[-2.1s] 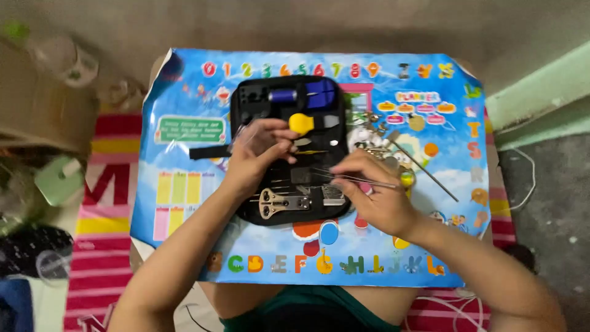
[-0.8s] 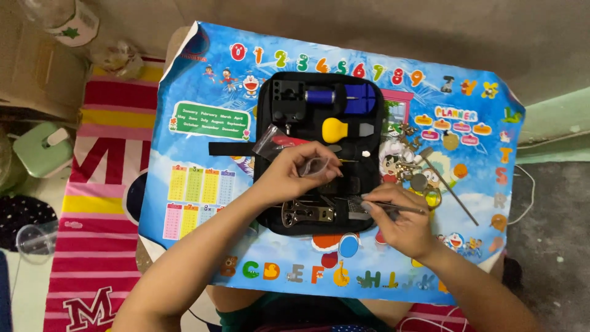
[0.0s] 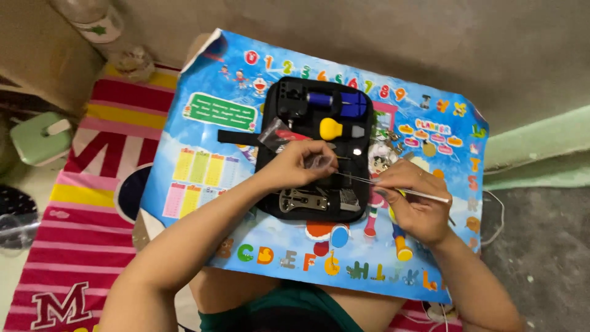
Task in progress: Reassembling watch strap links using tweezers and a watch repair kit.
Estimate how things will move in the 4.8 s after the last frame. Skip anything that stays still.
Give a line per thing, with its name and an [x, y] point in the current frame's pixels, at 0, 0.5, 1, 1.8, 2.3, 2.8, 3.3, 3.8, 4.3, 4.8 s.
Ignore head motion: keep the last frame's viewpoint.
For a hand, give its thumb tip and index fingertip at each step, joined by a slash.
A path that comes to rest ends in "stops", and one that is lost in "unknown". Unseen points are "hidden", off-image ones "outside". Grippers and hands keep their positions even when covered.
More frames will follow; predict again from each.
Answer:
metal tweezers: [395, 188] [402, 184] [373, 195] [382, 204] [384, 206] [386, 207] [379, 204] [371, 204] [364, 199] [376, 193]
small clear plastic bag: [316, 162] [314, 157] [303, 158] [303, 158] [303, 158] [303, 158] [314, 156] [324, 159] [317, 154] [317, 166]
left hand: [335, 172]/[338, 166] [337, 162]/[337, 160] [311, 232]/[315, 212] [140, 268]/[151, 263] [156, 224]/[163, 230] [273, 153]/[259, 143] [322, 156]/[316, 155] [325, 174]/[330, 140] [324, 169]/[325, 142] [327, 178]/[330, 156]
right hand: [375, 184]/[376, 184] [372, 182]/[369, 178] [358, 192]/[354, 188] [365, 199]/[365, 193] [366, 199]/[368, 193] [367, 199]/[368, 196] [357, 196]/[357, 198] [351, 193]/[349, 194] [341, 196]/[341, 188] [360, 190]/[358, 191]

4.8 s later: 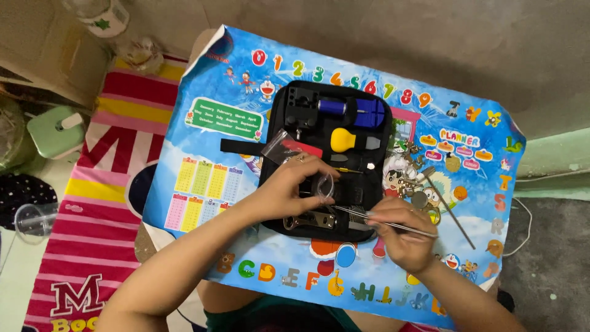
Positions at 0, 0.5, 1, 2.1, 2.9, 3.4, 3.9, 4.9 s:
metal tweezers: [385, 222] [391, 197] [372, 218] [400, 211] [367, 215] [377, 217] [373, 215] [355, 207]
small clear plastic bag: [322, 186] [320, 184] [300, 176] [305, 191] [300, 180] [305, 187] [304, 186] [305, 193]
left hand: [332, 202]/[337, 177] [331, 201]/[333, 180] [324, 181]/[317, 165] [324, 207]/[319, 195] [325, 191]/[321, 184] [325, 202]/[321, 191] [324, 199]/[321, 191] [324, 206]/[319, 197]
right hand: [367, 218]/[365, 218] [373, 192]/[369, 191] [350, 212]/[349, 212] [375, 205]/[371, 205] [349, 207]/[344, 210] [356, 212]/[352, 213] [352, 211]/[351, 213] [334, 200]/[326, 201]

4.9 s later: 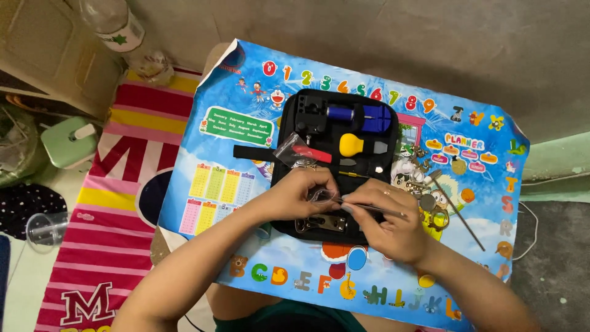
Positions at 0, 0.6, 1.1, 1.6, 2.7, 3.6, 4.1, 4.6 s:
metal tweezers: [371, 207] [384, 215] [383, 212] [405, 209] [396, 218] [386, 223] [388, 221] [395, 220]
right hand: [349, 201]/[342, 202] [372, 213]/[366, 218] [372, 206]/[368, 215] [385, 207]/[378, 209] [373, 216]/[368, 216] [368, 214]/[364, 217] [371, 212]/[367, 215] [378, 215]/[375, 216]

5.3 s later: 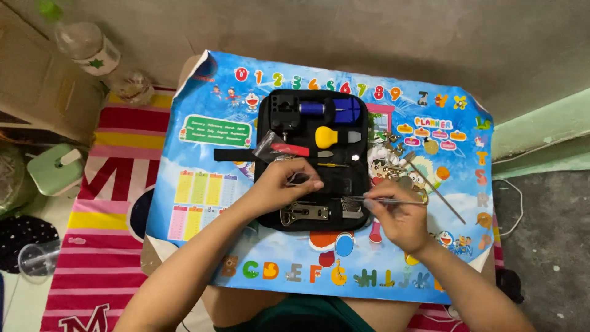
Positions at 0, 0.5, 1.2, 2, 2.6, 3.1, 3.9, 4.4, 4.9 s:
metal tweezers: [380, 200] [376, 201] [363, 185] [384, 196] [383, 181] [382, 198] [354, 191] [391, 194] [390, 201]
small clear plastic bag: [297, 180] [302, 182] [303, 186] [304, 184] [304, 184] [303, 182] [305, 188] [304, 184] [322, 190]
left hand: [322, 186]/[317, 182] [321, 190]/[321, 183] [320, 195]/[316, 188] [323, 190]/[320, 186] [321, 191]/[317, 187] [322, 185]/[319, 184] [322, 194]/[315, 190] [323, 189]/[318, 188] [334, 191]/[331, 192]
right hand: [364, 197]/[365, 197] [362, 195]/[358, 200] [345, 185]/[343, 182] [364, 196]/[361, 197] [366, 182]/[363, 183] [367, 194]/[366, 198] [332, 190]/[328, 189] [377, 190]/[373, 191] [372, 195]/[371, 199]

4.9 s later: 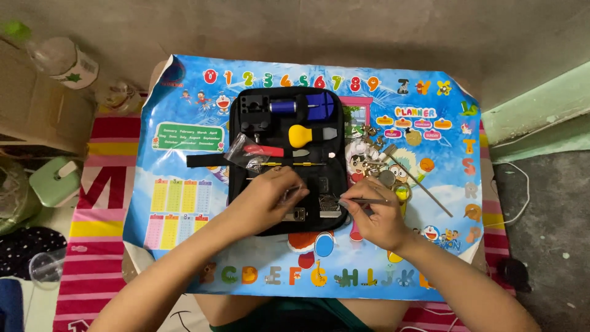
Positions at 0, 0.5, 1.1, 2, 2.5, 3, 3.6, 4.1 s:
metal tweezers: [361, 201] [364, 200] [359, 197] [344, 190] [349, 195] [361, 185] [360, 187] [345, 207]
left hand: [303, 193]/[301, 195] [316, 192]/[314, 190] [308, 201]/[307, 192] [312, 205]/[307, 199] [312, 203]/[308, 199] [307, 183]/[307, 187] [312, 194]/[307, 194] [316, 205]/[310, 202]
right hand: [343, 196]/[342, 200] [347, 196]/[347, 200] [346, 194]/[346, 199] [334, 191]/[331, 193] [338, 196]/[337, 195] [346, 185]/[345, 189] [345, 187]/[343, 192] [330, 208]/[329, 207]

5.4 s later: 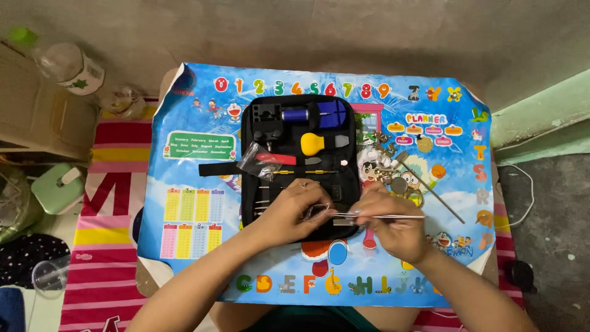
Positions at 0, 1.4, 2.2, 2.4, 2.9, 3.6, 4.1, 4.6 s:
metal tweezers: [376, 216] [369, 200] [378, 204] [385, 208] [388, 206] [354, 239] [362, 241] [373, 224]
small clear plastic bag: [315, 212] [309, 202] [309, 203] [311, 206] [309, 202] [306, 199] [307, 201] [312, 211]
left hand: [334, 211]/[328, 210] [330, 203]/[324, 205] [330, 205]/[325, 206] [331, 207]/[326, 207] [329, 204]/[326, 202] [323, 199]/[317, 197] [324, 200]/[317, 199] [328, 215]/[324, 210]
right hand: [361, 217]/[357, 219] [353, 200]/[352, 204] [364, 205]/[362, 209] [375, 210]/[372, 215] [366, 212]/[365, 211] [335, 240]/[333, 236] [339, 242]/[340, 237] [355, 223]/[355, 220]

